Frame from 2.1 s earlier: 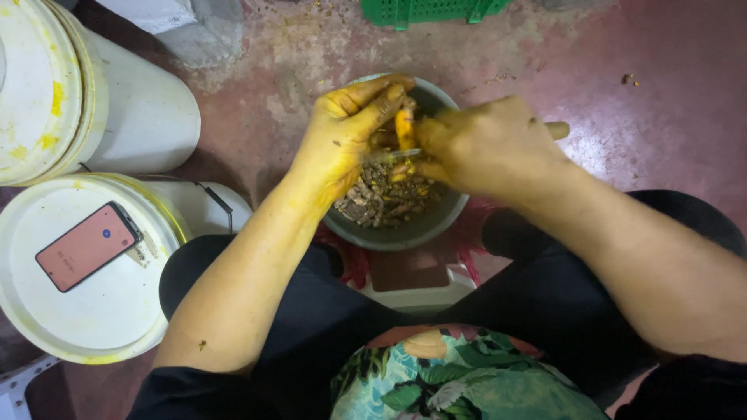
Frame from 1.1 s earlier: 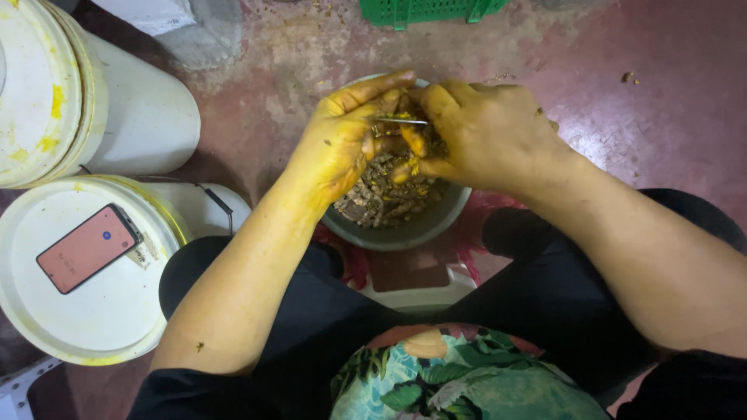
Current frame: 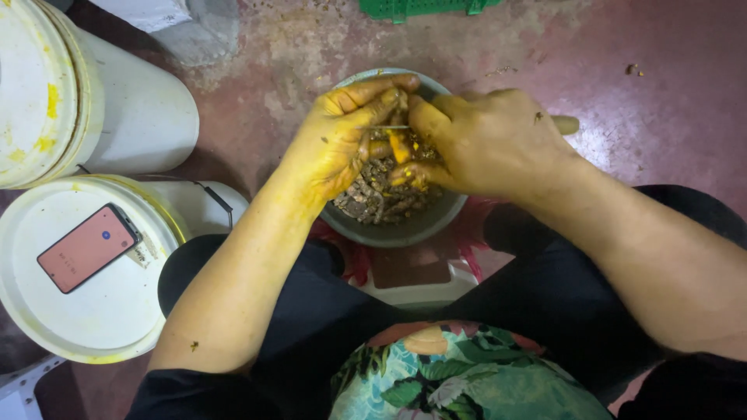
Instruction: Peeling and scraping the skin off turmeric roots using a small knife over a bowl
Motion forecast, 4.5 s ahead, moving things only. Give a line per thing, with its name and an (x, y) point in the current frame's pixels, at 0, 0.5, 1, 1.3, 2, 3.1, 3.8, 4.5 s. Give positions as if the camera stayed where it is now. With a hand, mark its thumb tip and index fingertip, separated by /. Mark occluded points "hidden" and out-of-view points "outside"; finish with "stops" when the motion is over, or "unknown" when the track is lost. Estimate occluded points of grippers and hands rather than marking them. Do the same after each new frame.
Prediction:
turmeric root: (398, 135) (397, 123) (397, 120) (398, 121) (399, 122) (403, 119) (404, 118) (401, 112)
small knife with wooden handle: (404, 127) (407, 137) (406, 138) (406, 152) (412, 135) (413, 126) (416, 111) (415, 140)
left hand: (398, 99)/(414, 82) (388, 91)/(405, 81) (388, 87)/(403, 78) (388, 83)/(403, 79) (394, 95)/(406, 68) (395, 90)/(410, 65) (399, 104)/(413, 61) (390, 85)/(401, 66)
right hand: (411, 171)/(419, 106) (411, 161)/(445, 132) (399, 161)/(433, 127) (417, 141)/(439, 143) (411, 150)/(444, 127) (407, 162)/(420, 113) (407, 162)/(425, 90) (419, 144)/(451, 132)

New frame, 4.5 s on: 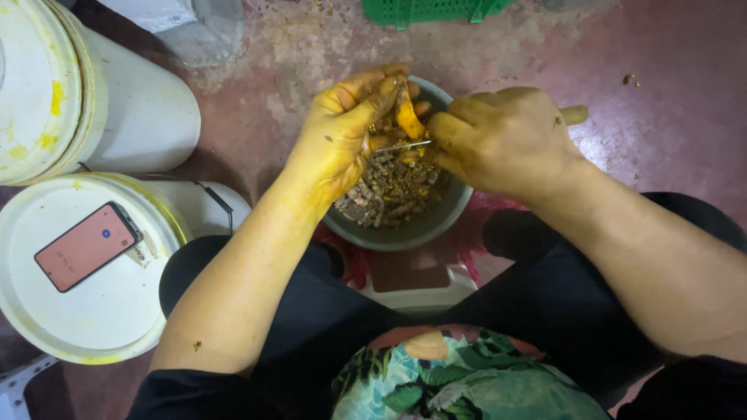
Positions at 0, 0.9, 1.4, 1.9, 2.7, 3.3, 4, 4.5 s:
turmeric root: (407, 115) (406, 151) (405, 97) (408, 120) (409, 119) (417, 131) (410, 122) (406, 122)
small knife with wooden handle: (420, 144) (446, 106) (460, 90) (428, 128) (424, 148) (428, 126) (426, 133) (426, 143)
left hand: (398, 88)/(408, 70) (423, 113)/(417, 99) (411, 110)/(416, 84) (405, 99)/(429, 96) (400, 91)/(416, 92) (414, 96)/(426, 93) (403, 89)/(415, 87) (404, 90)/(412, 88)
right hand: (424, 147)/(456, 136) (423, 149)/(421, 114) (432, 112)/(438, 104) (420, 167)/(435, 107) (421, 164)/(453, 135) (405, 178)/(445, 116) (408, 168)/(432, 107) (408, 176)/(440, 134)

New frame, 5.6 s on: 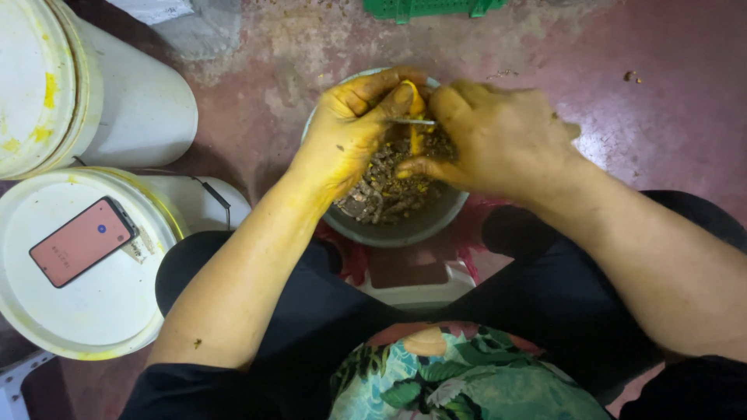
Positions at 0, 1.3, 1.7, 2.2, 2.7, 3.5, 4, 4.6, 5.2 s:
turmeric root: (417, 115) (401, 105) (408, 112) (407, 113) (408, 112) (403, 99) (411, 116) (412, 119) (409, 108)
small knife with wooden handle: (425, 121) (424, 140) (425, 118) (425, 129) (425, 130) (431, 129) (426, 150) (433, 116) (424, 147)
left hand: (410, 93)/(423, 78) (384, 76)/(396, 66) (399, 85)/(416, 71) (399, 88)/(405, 74) (405, 87)/(406, 80) (394, 84)/(396, 62) (404, 97)/(418, 72) (410, 97)/(417, 71) (399, 90)/(415, 74)
right hand: (411, 168)/(444, 105) (421, 145)/(454, 128) (409, 157)/(446, 106) (401, 151)/(443, 111) (417, 152)/(446, 109) (415, 155)/(448, 122) (424, 162)/(445, 139) (408, 168)/(457, 106) (429, 154)/(440, 132)

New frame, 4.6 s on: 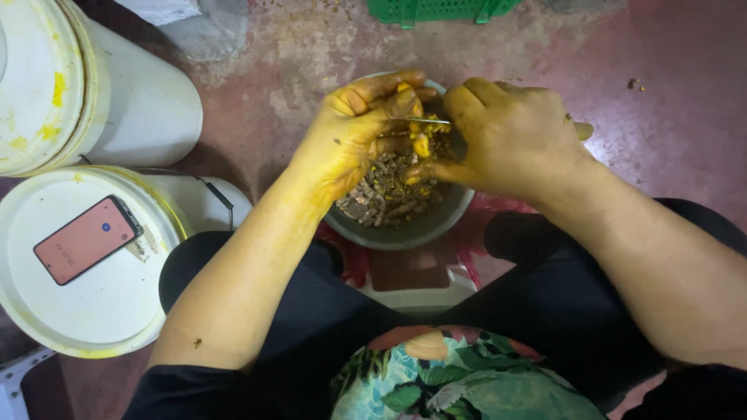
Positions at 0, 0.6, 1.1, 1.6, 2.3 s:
small knife with wooden handle: (438, 121) (428, 151) (429, 151) (425, 141) (431, 144)
left hand: (415, 102)/(422, 77) (405, 95)/(421, 80) (410, 97)/(427, 73) (409, 98)/(414, 68) (406, 92)/(402, 88)
right hand: (412, 172)/(461, 112) (432, 159)/(445, 137) (432, 153)/(449, 139) (426, 156)/(431, 110) (421, 154)/(444, 126)

